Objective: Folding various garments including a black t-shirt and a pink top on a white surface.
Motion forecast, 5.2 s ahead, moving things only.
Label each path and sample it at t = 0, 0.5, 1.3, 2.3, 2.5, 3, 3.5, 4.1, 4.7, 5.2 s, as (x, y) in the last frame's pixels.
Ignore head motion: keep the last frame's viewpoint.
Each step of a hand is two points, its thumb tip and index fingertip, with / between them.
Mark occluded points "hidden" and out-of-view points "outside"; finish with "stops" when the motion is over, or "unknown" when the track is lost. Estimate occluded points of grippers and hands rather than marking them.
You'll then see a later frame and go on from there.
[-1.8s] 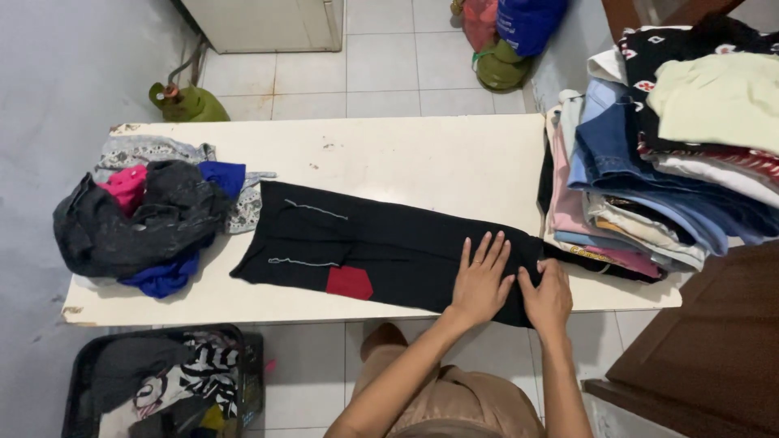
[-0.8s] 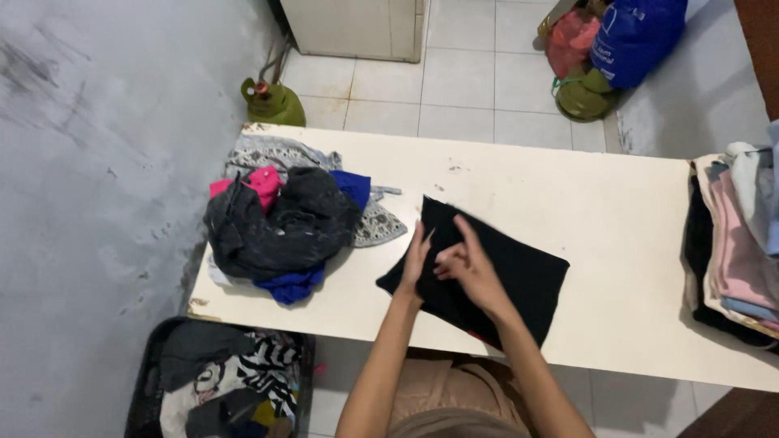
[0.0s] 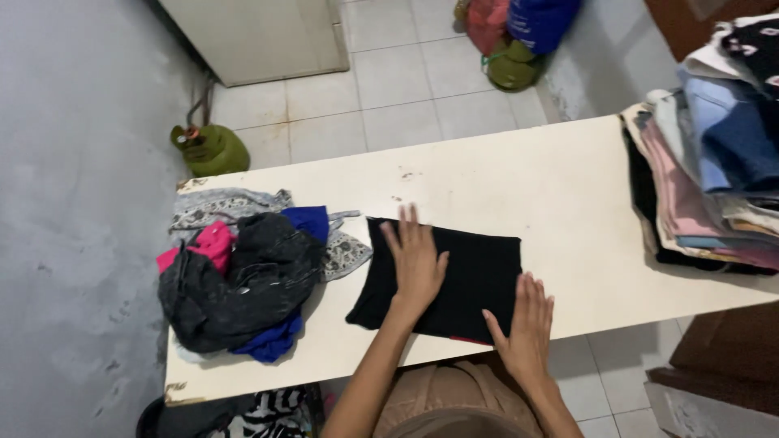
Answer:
black t-shirt with red patch: (448, 282) (479, 312) (531, 224) (526, 241) (526, 241) (585, 302) outside outside outside hidden
left hand: (450, 255)/(432, 227) (499, 277)/(502, 259) (459, 267)/(478, 264) (509, 260)/(483, 228) (501, 259)/(475, 241) (542, 286)/(534, 272) outside outside outside (523, 243)/(514, 230)
right hand: (485, 314)/(521, 278) (539, 357)/(555, 358) (591, 303)/(583, 289) (528, 262)/(568, 242) (542, 269)/(575, 264) (631, 296)/(633, 257) outside outside outside (735, 169)/(740, 151)

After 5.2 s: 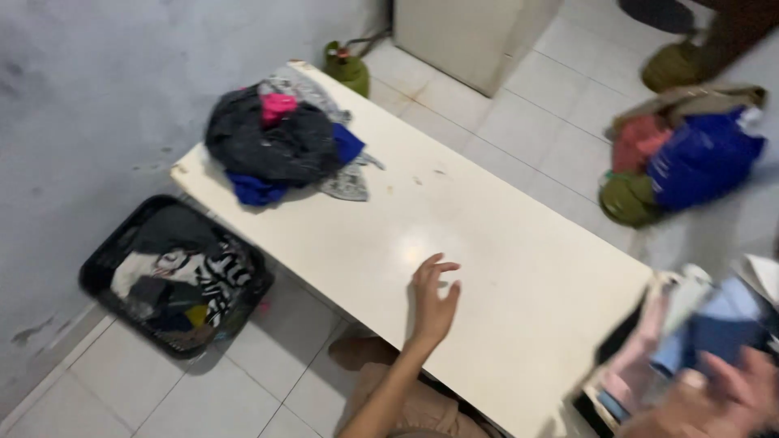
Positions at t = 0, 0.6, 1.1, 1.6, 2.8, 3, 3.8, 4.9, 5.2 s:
faded dark gray garment: (270, 144) (270, 144) (274, 145) (356, 192) (343, 161) (335, 160) (313, 154) stops
pale gray underwear: (185, 142) (185, 142) (185, 142) (185, 142) (185, 142) (179, 132) (359, 201) (361, 235) (377, 222)
pink top: (278, 107) (278, 107) (278, 107) (337, 132) (265, 118) stops
left hand: (458, 285)/(459, 268) (249, 150)/(211, 123) (219, 126)/(220, 114) (333, 209)/(350, 207) (223, 149)/(211, 136) (199, 146)/(201, 149) (348, 198)/(358, 179) (377, 255)/(388, 255) (392, 239)/(407, 234)
right hand: (699, 382)/(715, 367) (375, 246)/(393, 228) (379, 228)/(389, 221) (380, 224)/(399, 215) (362, 200)/(391, 186) (367, 207)/(394, 192) (426, 259)/(434, 245) (395, 270)/(412, 260) (351, 273)/(370, 255)

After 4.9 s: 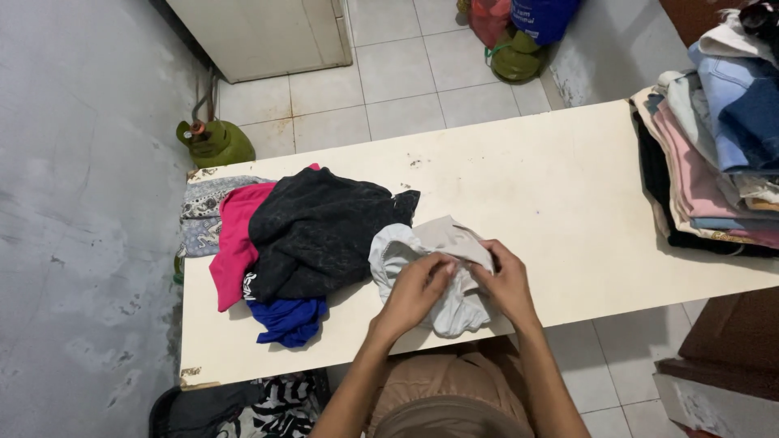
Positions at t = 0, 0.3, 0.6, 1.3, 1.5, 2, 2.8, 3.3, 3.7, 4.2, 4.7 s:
pale gray underwear: (438, 270) (458, 250) (468, 292) (461, 289) (444, 251) (446, 253) (492, 256) (478, 265) (499, 298) (534, 196) (485, 238)
left hand: (456, 274)/(459, 265) (459, 250)/(465, 235) (468, 256)/(477, 253) (444, 252)/(455, 242) (407, 227)/(435, 214) (399, 233)/(433, 225) (465, 285)/(466, 253) (430, 316)/(428, 267) (479, 293)/(501, 246) (457, 212)/(449, 210) (448, 297)/(437, 281)
right hand: (467, 271)/(470, 251) (451, 308)/(451, 280) (494, 260)/(499, 241) (481, 280)/(488, 255) (496, 266)/(484, 263) (478, 261)/(471, 240) (530, 249)/(507, 232) (540, 249)/(528, 241) (542, 277)/(534, 258) (637, 210)/(632, 211) (523, 285)/(529, 277)

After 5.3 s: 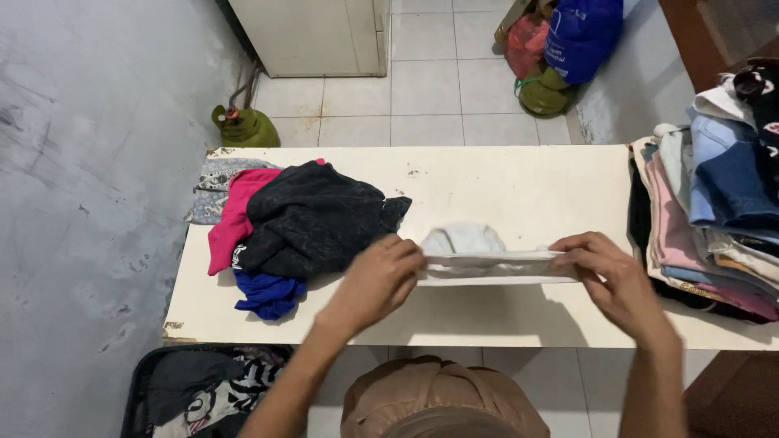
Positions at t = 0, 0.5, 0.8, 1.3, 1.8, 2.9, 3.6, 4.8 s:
pale gray underwear: (484, 258) (508, 311) (521, 214) (482, 262) (485, 259) (475, 272) (478, 281) (483, 286)
left hand: (416, 269)/(422, 268) (411, 267)/(414, 243) (415, 226)/(418, 218) (412, 308)/(422, 298) (478, 306)/(460, 262) (459, 211)/(449, 194) (447, 302)/(456, 297) (463, 273)/(464, 260)
right hand: (573, 270)/(554, 271) (629, 280)/(628, 262) (632, 230)/(635, 216) (554, 328)/(545, 310) (495, 303)/(510, 267) (490, 217)/(493, 198) (513, 306)/(503, 299) (549, 256)/(550, 250)

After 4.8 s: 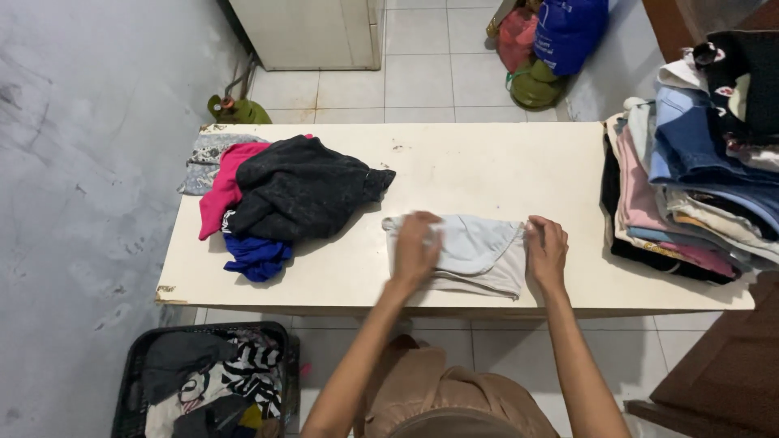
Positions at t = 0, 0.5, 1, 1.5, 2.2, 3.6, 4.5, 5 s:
pale gray underwear: (463, 253) (468, 257) (463, 266) (458, 264) (488, 235) (520, 274) outside hidden
left hand: (442, 238)/(443, 226) (531, 300)/(524, 295) (482, 296)/(479, 297) (460, 285)/(457, 279) (484, 277)/(488, 258) (492, 281)/(484, 277) (774, 95)/(740, 65) (561, 217)/(545, 191)
right hand: (527, 226)/(529, 222) (537, 239)/(542, 242) (499, 231)/(496, 224) (475, 258)/(475, 232) (504, 237)/(495, 218) (530, 246)/(547, 241) outside unknown

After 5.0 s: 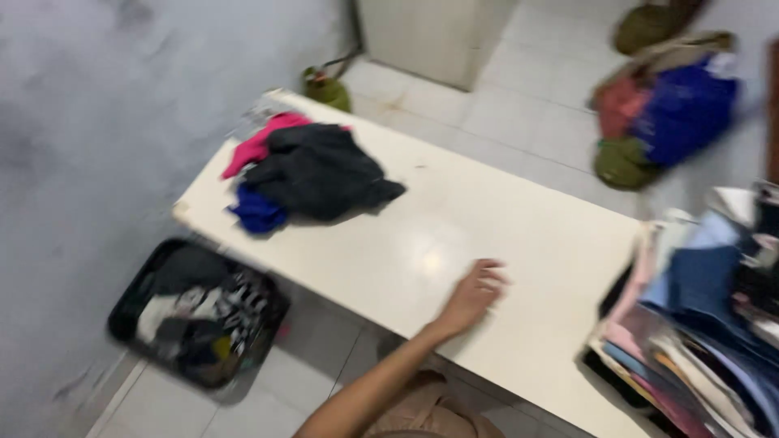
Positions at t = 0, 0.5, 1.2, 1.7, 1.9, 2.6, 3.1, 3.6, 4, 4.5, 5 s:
faded dark gray garment: (323, 173) (323, 173) (323, 173) (328, 142) (281, 140) (251, 148) (260, 148) (252, 153) stops
pink top: (258, 144) (258, 144) (263, 136) (131, 62) (107, 110) (351, 228) (370, 241) (374, 241) (368, 235) (351, 212) (402, 198)
left hand: (502, 294)/(501, 263) (272, 220)/(244, 222) (263, 162)/(252, 142) (25, 64)/(54, 69) (20, 76)/(54, 84) (286, 192)/(283, 164) (271, 204)/(278, 188) (360, 257)/(359, 254) (359, 263)/(355, 254) (271, 124)/(275, 127) (285, 240)/(287, 248)

